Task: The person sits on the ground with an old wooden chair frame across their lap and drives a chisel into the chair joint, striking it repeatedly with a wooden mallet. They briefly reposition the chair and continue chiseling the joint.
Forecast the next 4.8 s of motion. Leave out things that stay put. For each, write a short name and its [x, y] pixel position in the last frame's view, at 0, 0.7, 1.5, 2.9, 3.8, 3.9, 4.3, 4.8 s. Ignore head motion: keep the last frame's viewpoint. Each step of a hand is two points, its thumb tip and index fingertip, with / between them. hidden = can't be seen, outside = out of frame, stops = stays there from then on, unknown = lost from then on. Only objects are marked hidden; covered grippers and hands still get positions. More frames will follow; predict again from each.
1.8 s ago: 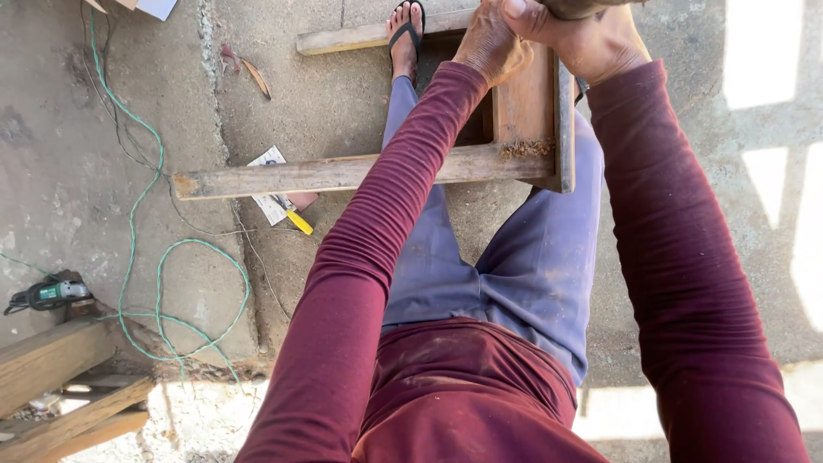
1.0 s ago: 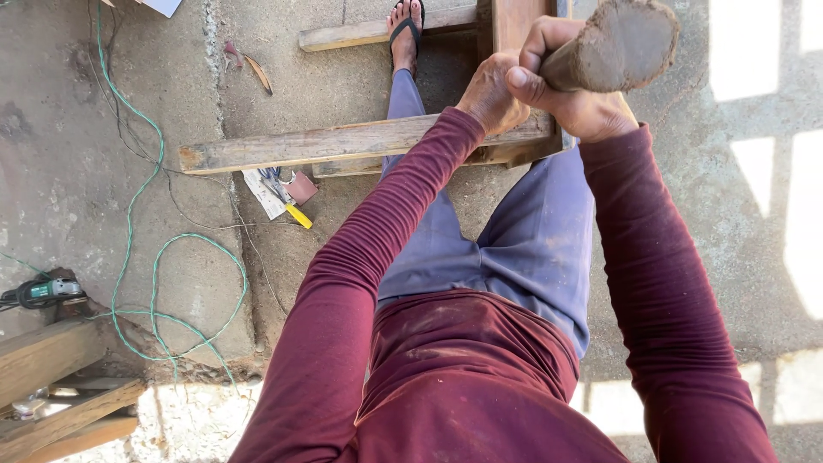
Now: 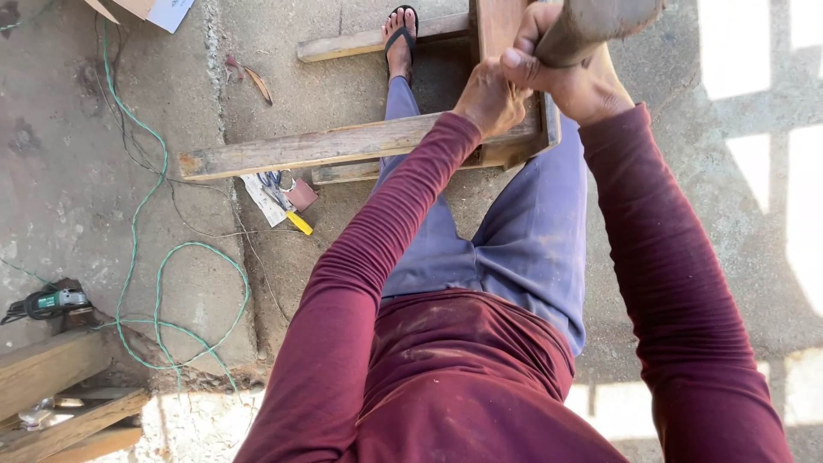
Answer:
wide chisel with wooden handle: [553, 49] [564, 63] [557, 68] outside [541, 68] [545, 80] [564, 94] [546, 62]
left hand: [524, 83]/[523, 82] [522, 85]/[529, 75] [524, 89]/[531, 79] [503, 31]/[509, 22] [510, 93]/[517, 81] [511, 106]/[520, 92] [518, 120]/[517, 117] [516, 97]/[524, 80]
right hand: [499, 65]/[530, 64] [508, 86]/[537, 81] [499, 83]/[532, 78] [484, 13]/[517, 5] [479, 78]/[513, 76] [482, 92]/[515, 90] [499, 109]/[529, 107] [486, 77]/[518, 73]

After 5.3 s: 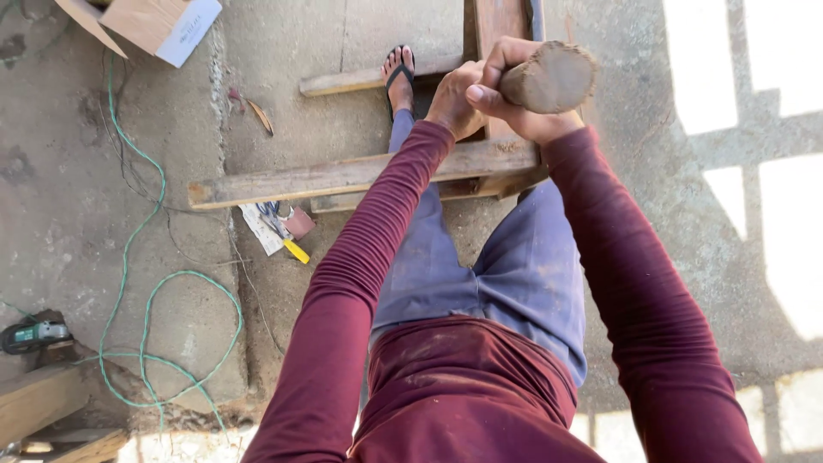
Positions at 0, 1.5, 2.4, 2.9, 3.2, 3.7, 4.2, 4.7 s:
wide chisel with wooden handle: [519, 87] [507, 89] [509, 87] [442, 133] [262, 188] [277, 228] [260, 227] [247, 242]
left hand: [494, 96]/[492, 89] [488, 108]/[488, 96] [492, 113]/[491, 90] [481, 139]/[486, 120] [369, 170]/[364, 155] [372, 208]/[369, 198] [366, 209]/[359, 196] [361, 211]/[354, 198]
right hand: [467, 98]/[493, 93] [455, 90]/[484, 87] [460, 94]/[489, 91] [446, 153]/[450, 100] [478, 179]/[525, 115] [472, 180]/[493, 113] [431, 138]/[457, 85] [405, 184]/[400, 144]

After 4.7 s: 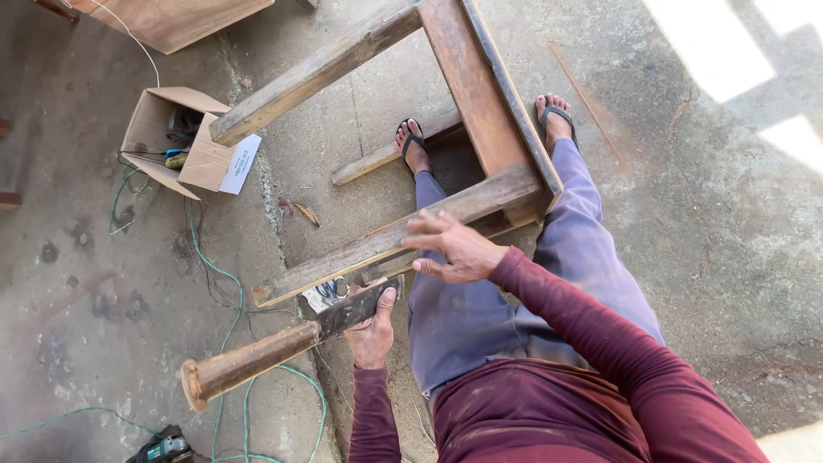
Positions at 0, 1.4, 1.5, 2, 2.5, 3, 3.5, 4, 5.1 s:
old wooden chair frame: [468, 109] [467, 112] [468, 120] [479, 152] [470, 142] stops
wide chisel with wooden handle: [298, 338] [472, 176] [470, 179] [480, 218] [431, 186] [436, 53] [444, 38] [457, 43] [459, 25]
left hand: [389, 290]/[382, 281] [491, 222]/[491, 220] [489, 226]/[490, 225] [493, 265]/[495, 264] [453, 245]/[464, 238] [450, 90]/[447, 47] [455, 75]/[451, 53] [467, 72]/[454, 52] [457, 72]/[457, 61]
right hand: [421, 257]/[413, 225] [560, 194]/[556, 206] [557, 201]/[554, 209] [563, 248]/[554, 253] [537, 191]/[525, 171] [405, 61]/[404, 55] [408, 35]/[412, 17] [412, 48]/[425, 47] [408, 33]/[427, 31]

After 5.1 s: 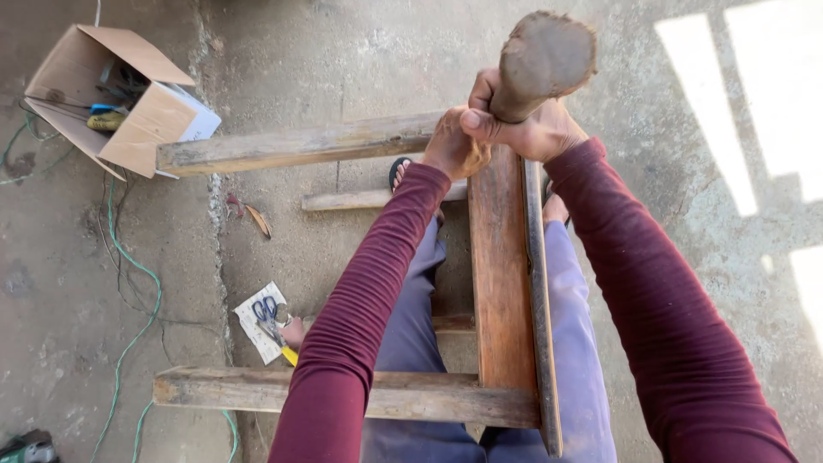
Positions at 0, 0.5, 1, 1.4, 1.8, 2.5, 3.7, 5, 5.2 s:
wide chisel with wooden handle: [514, 100] [515, 142] [527, 138] [518, 95] [516, 110] [515, 104] [526, 109] [541, 200] [525, 138]
left hand: [488, 131]/[492, 118] [492, 164]/[497, 140] [494, 166]/[503, 157] [495, 126]/[493, 117] [498, 128]/[495, 120] [494, 130]/[498, 120] [506, 135]/[509, 119] [507, 229]/[519, 226] [499, 165]/[511, 160]
right hand: [458, 122]/[480, 117] [461, 167]/[485, 160] [471, 169]/[495, 162] [463, 122]/[488, 114] [461, 133]/[487, 126] [459, 125]/[488, 118] [466, 128]/[495, 123] [478, 223]/[506, 224] [463, 166]/[493, 161]

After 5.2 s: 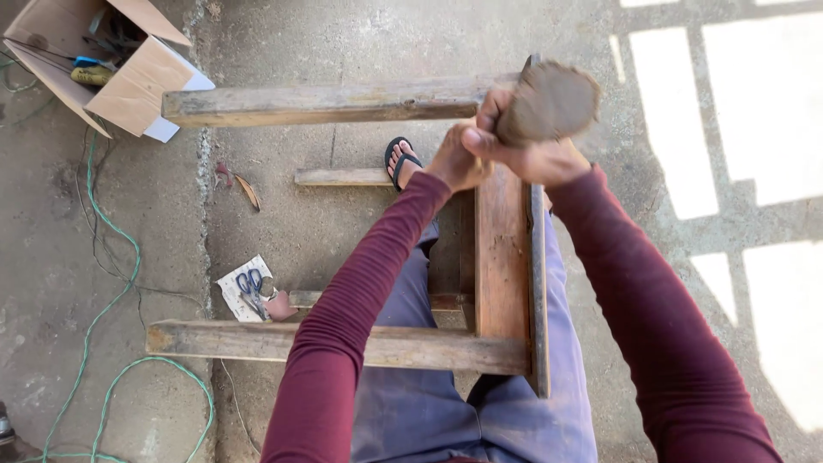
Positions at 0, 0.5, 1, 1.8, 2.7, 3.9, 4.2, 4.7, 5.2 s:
wide chisel with wooden handle: [519, 126] [520, 69] [517, 69] [527, 154] [523, 67] [517, 168] [512, 121] [508, 137] [536, 158]
left hand: [489, 155]/[500, 150] [496, 103]/[493, 98] [496, 111]/[492, 110] [492, 184]/[501, 177] [498, 99]/[492, 100] [490, 196]/[494, 185] [487, 150]/[491, 145] [488, 166]/[488, 164] [493, 193]/[495, 193]
right hand: [465, 141]/[493, 140] [465, 76]/[489, 76] [467, 70]/[488, 76] [473, 171]/[496, 176] [473, 69]/[493, 71] [467, 180]/[490, 183] [459, 138]/[483, 136] [460, 146]/[482, 151] [485, 166]/[500, 177]

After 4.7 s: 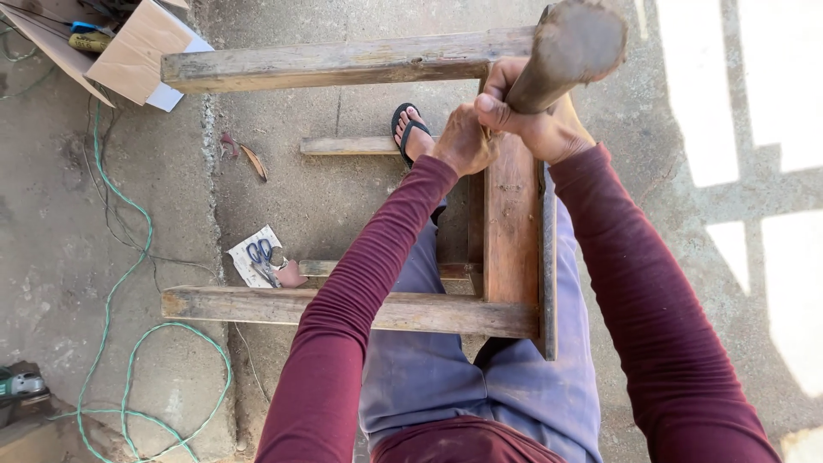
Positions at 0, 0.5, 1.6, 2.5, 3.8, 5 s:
wide chisel with wooden handle: [527, 95] [557, 118] [551, 13] [546, 42] [551, 80] [554, 115]
left hand: [504, 128]/[504, 126] [508, 157]/[511, 158] [525, 55]/[515, 51] [515, 81]/[511, 87] [516, 112]/[517, 107] [519, 166]/[518, 160]
right hand: [475, 104]/[499, 110] [502, 126]/[517, 138] [498, 16]/[516, 23] [502, 41]/[513, 53] [495, 99]/[520, 100] [504, 126]/[522, 136]

